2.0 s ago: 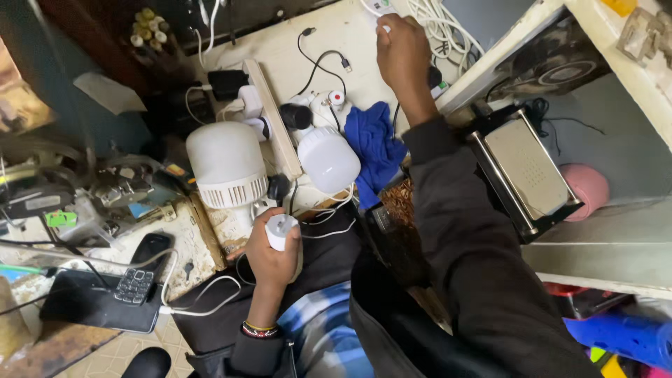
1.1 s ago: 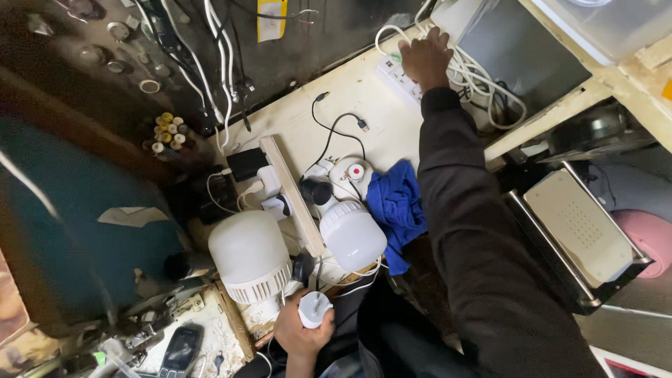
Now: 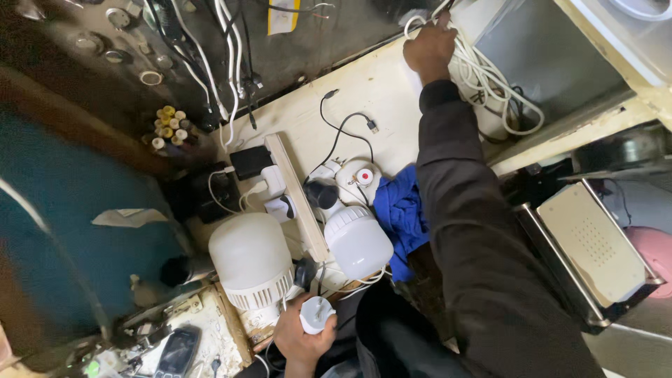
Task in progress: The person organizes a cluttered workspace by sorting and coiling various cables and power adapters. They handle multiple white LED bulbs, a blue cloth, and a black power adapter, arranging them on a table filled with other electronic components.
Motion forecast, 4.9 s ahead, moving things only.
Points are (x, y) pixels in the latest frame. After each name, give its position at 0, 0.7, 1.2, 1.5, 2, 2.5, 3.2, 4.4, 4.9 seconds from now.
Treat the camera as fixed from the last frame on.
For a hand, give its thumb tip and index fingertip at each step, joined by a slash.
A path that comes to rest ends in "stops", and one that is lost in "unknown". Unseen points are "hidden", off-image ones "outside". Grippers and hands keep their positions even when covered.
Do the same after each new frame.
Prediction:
white plug adapter with display: (316, 314) (316, 313) (315, 313) (312, 323) outside outside hidden (452, 130) (450, 138)
white power strip: (416, 80) (425, 99) (434, 116) (439, 129) stops
coiled white power cord: (485, 76) (478, 75) (485, 99) stops
left hand: (337, 321)/(314, 301) (337, 320)/(317, 301) (333, 315)/(313, 295) (336, 315)/(313, 293) outside/(320, 321) (332, 357)/(332, 325) (316, 326)/(319, 320) stops
right hand: (408, 42)/(431, 27) (400, 33)/(401, 24) (392, 49)/(414, 34) (356, 306)/(343, 289) (345, 372)/(364, 314) outside/(351, 337) (459, 108)/(462, 118) (433, 123)/(450, 116) (442, 125)/(445, 132)

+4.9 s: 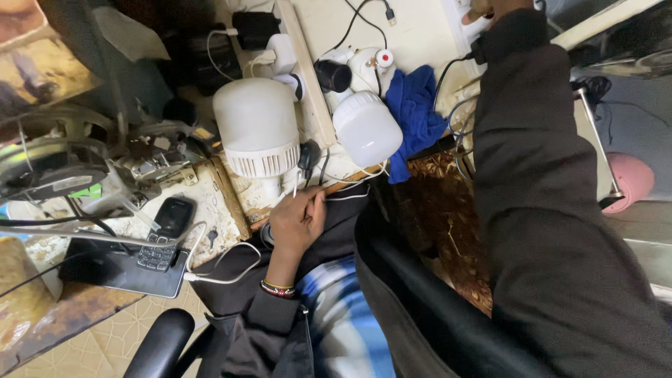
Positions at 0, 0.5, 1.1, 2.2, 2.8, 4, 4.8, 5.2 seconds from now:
white plug adapter with display: (475, 25) (481, 24) (492, 21) stops
black USB power adapter: (332, 76) (332, 76) (332, 76) (326, 71) (335, 210) hidden hidden hidden
blue cloth: (415, 113) (415, 113) (415, 113) (415, 113) (415, 113) (371, 245) (377, 227) (386, 220)
left hand: (322, 199)/(324, 199) (320, 198)/(321, 197) (319, 199)/(320, 197) (319, 202)/(321, 198) (296, 212)/(324, 189) (354, 242)/(374, 232) (345, 247)/(350, 210) (352, 248)/(370, 238)

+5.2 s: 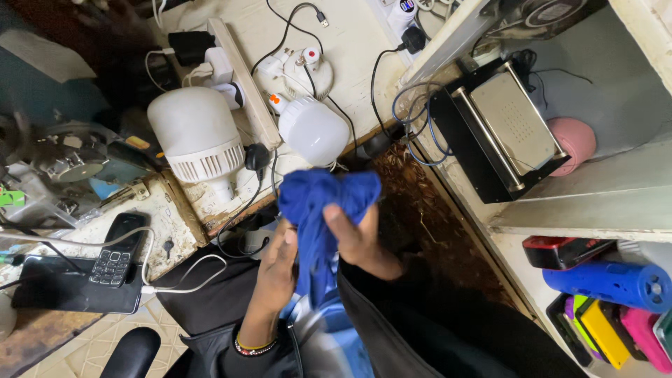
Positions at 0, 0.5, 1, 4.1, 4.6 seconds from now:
black USB power adapter: hidden (274, 219) (275, 218) outside outside
blue cloth: (323, 208) (330, 213) (399, 106) (352, 112) (352, 112)
left hand: (289, 237)/(314, 229) (259, 229)/(281, 206) (254, 225)/(272, 211) (274, 202)/(275, 196) (273, 206)/(272, 198)
right hand: (330, 214)/(335, 193) (328, 240)/(326, 219) (407, 108)/(422, 91) outside (316, 24)/outside

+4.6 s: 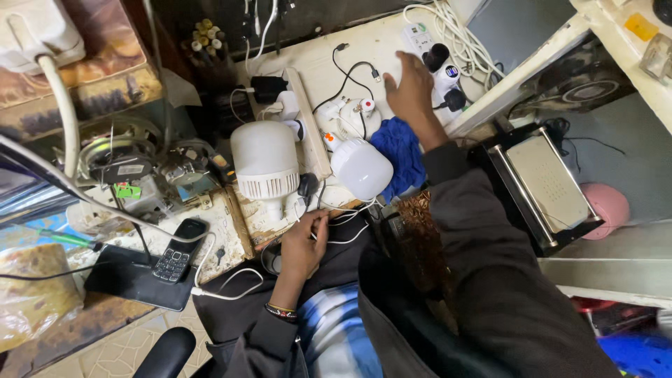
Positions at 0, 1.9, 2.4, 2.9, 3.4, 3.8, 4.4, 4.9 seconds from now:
black USB power adapter: (435, 57) (435, 57) (435, 57) (435, 57) (435, 57) (435, 57) (432, 56) (433, 36)
white charger with cable: (333, 109) hidden hidden hidden (384, 92) (377, 95) stops

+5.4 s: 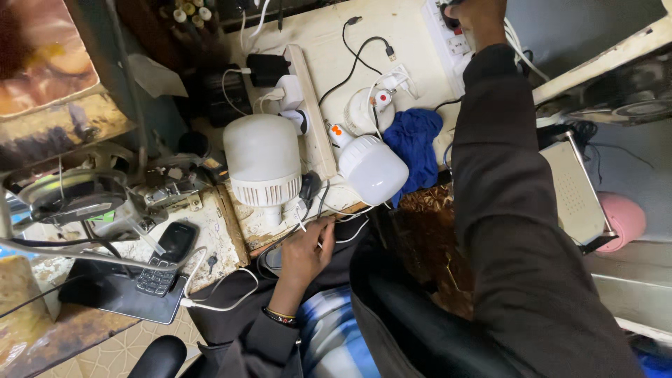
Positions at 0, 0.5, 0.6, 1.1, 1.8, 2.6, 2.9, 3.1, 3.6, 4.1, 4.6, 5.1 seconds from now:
white plug adapter with display: (477, 63) (477, 63) (477, 63) (470, 64) (460, 64) (459, 57) (457, 58) (464, 30) (459, 42) stops
right hand: (438, 11)/(458, 7) (431, 10)/outside (430, 15)/outside (440, 87)/(482, 57) (448, 58)/(486, 53) (439, 83)/(456, 51) (446, 73)/(449, 56) (452, 44)/(481, 42) (439, 38)/(456, 36) (438, 48)/(458, 32) (434, 45)/(483, 13) (394, 70)/(396, 63)

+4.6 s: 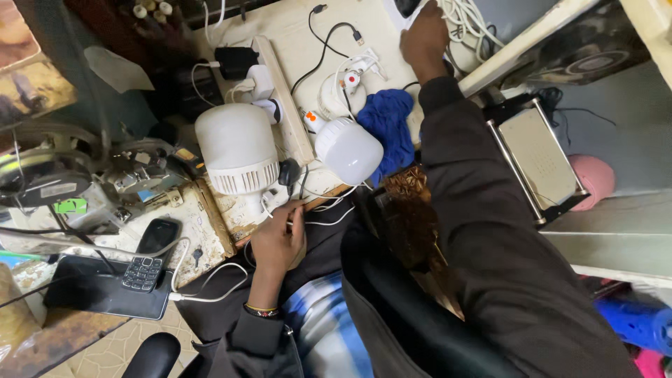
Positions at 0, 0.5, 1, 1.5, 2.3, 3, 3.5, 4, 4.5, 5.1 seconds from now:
white charger with cable: (364, 62) (365, 59) (385, 38) (401, 42) (427, 48) (424, 50) (433, 42) stops
right hand: (395, 30)/outside (357, 55)/(359, 49) (376, 60)/(394, 30) (424, 39)/(437, 18) (435, 51)/(437, 41) (427, 44)/(430, 36) (378, 53)/(390, 67) (370, 55)/(361, 55) (394, 63)/(382, 67) (391, 122)/(396, 84)

